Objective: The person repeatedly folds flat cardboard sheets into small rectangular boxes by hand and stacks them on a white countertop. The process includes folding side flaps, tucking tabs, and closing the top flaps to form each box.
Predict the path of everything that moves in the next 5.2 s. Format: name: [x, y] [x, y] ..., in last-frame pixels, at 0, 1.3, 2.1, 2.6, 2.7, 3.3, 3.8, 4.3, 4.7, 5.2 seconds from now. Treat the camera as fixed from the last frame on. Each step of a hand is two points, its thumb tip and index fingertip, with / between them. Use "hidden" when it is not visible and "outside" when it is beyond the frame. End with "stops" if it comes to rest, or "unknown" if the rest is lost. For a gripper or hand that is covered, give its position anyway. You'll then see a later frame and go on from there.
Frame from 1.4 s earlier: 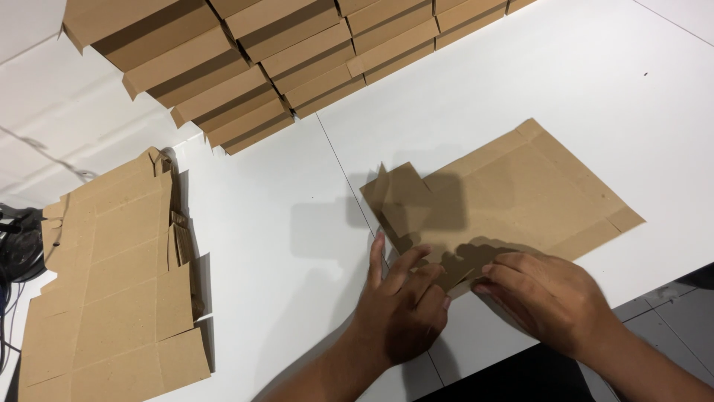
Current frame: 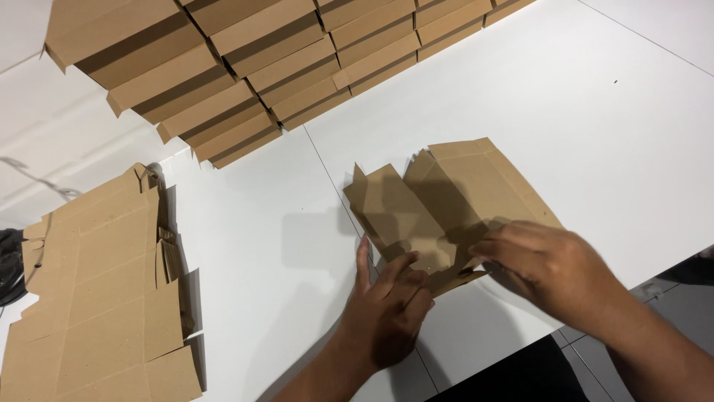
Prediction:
brown cardboard box blank: [452, 218] [442, 237] [424, 241] [423, 238] [423, 239] [438, 266] [433, 276] [434, 273] [435, 273] [448, 261]
left hand: [425, 291]/[413, 305] [363, 256]/[364, 226] [363, 269]/[350, 218] [371, 272]/[376, 243] [373, 272]/[378, 242] [363, 283]/[358, 242] [366, 298]/[365, 244] [352, 288]/[354, 239] [360, 277]/[357, 226] [409, 307]/[366, 224]
right hand: [483, 261]/[474, 252] [504, 278]/[481, 270] [487, 264]/[468, 246] [497, 258]/[504, 236] [496, 254]/[502, 221] [487, 253]/[492, 222] [523, 247]/[492, 231] [462, 316]/[472, 206] [463, 316]/[471, 206] [480, 318]/[482, 196]

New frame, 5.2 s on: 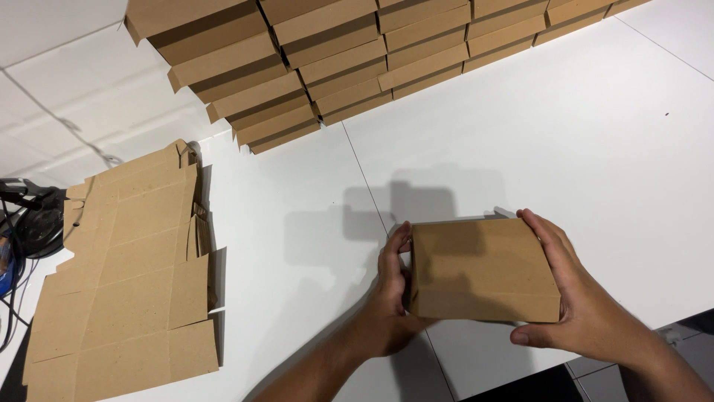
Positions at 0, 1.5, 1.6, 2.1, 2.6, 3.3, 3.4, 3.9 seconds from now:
left hand: [441, 311]/[404, 224] [409, 266]/[426, 248] [411, 272]/[427, 239] [452, 337]/[427, 233] [433, 340]/[439, 247] [418, 323]/[439, 268] [444, 317]/[439, 272] [455, 346]/[422, 256]
right hand: [509, 334]/[524, 211] [514, 317]/[507, 238] [517, 349]/[505, 233] [528, 349]/[508, 234] [537, 327]/[512, 250] [590, 301]/[516, 276] [555, 276]/[513, 255] [548, 261]/[524, 226]

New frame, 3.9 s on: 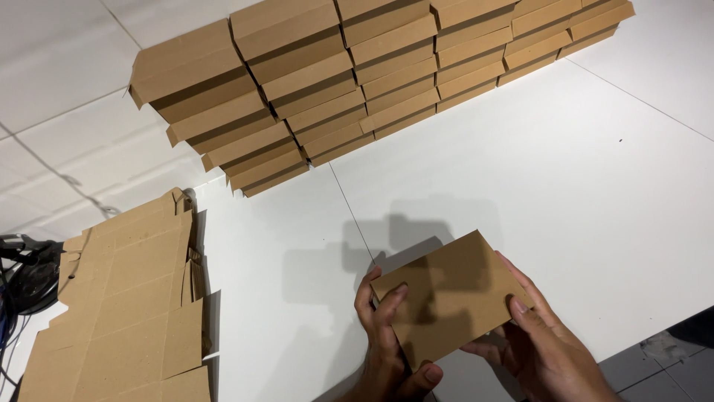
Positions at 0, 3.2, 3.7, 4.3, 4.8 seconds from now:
brown cardboard box blank: [123, 310] [123, 310] [115, 321] [270, 324] [423, 293]
left hand: [433, 368]/[401, 284] [231, 373]/[150, 352] [180, 401]/[165, 377] [347, 352]/[337, 351] [490, 399]/[490, 382]

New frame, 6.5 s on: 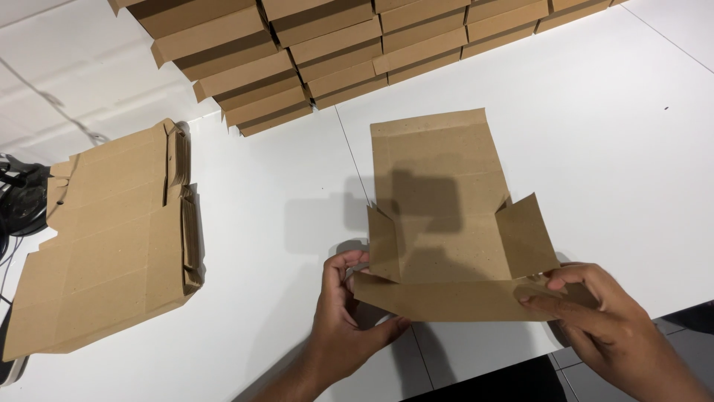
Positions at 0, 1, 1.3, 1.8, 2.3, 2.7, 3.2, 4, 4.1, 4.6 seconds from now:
brown cardboard box blank: [444, 223] [447, 220] [436, 219] [430, 201] [424, 200] [423, 211] [430, 213] [443, 233] stops
left hand: [408, 322]/[367, 257] [401, 313]/[409, 297] [411, 313]/[409, 318] [375, 244]/[356, 270] [367, 225]/[345, 215] [353, 227]/[349, 212] [353, 237]/[373, 222] [438, 330]/[364, 218] [433, 334]/[362, 218] [428, 332]/[363, 217]
right hand: [567, 308]/[531, 298] [507, 327]/[497, 308] [501, 329]/[489, 299] [506, 255]/[514, 224] [496, 242]/[509, 203] [482, 263]/[495, 228] [477, 262]/[484, 242] [436, 315]/[436, 314] [439, 322]/[431, 314] [491, 287]/[485, 261]

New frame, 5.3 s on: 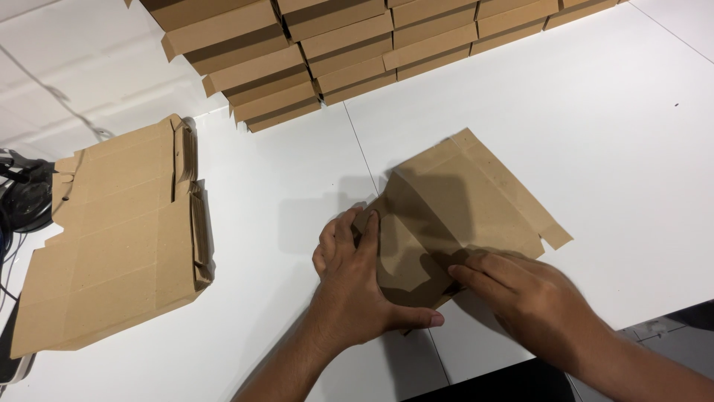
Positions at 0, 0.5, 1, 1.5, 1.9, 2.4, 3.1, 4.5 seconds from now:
brown cardboard box blank: [452, 229] [450, 222] [429, 222] [430, 217] [433, 216] [431, 217] [438, 264] [463, 275]
left hand: [444, 323]/[379, 206] [375, 242]/[370, 234] [353, 232]/[370, 220] [371, 238]/[379, 213] [381, 227]/[377, 213] [383, 231]/[380, 233] [347, 242]/[375, 222] [403, 323]/[413, 242]
right hand: [479, 280]/[457, 267] [452, 300]/[453, 289] [465, 294]/[462, 256] [490, 262]/[478, 244] [490, 260]/[479, 242] [498, 257]/[525, 227] [499, 270]/[501, 227] [547, 290]/[500, 227]

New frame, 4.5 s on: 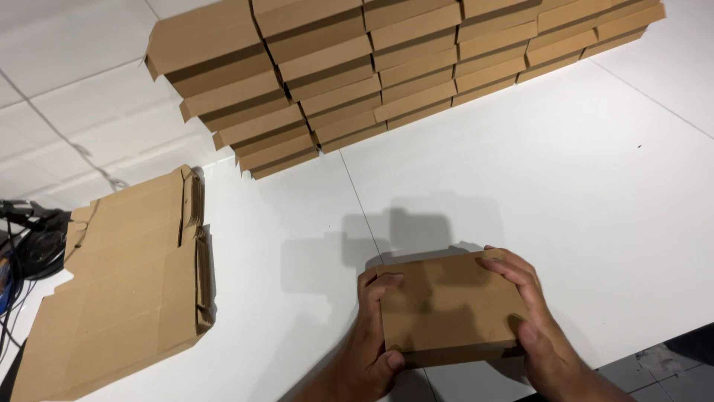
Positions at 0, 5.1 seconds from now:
brown cardboard box blank: [123, 285] [358, 223]
left hand: [392, 354]/[402, 278] [252, 48]/[307, 74]
right hand: [527, 319]/[484, 261] [613, 308]/[592, 244]

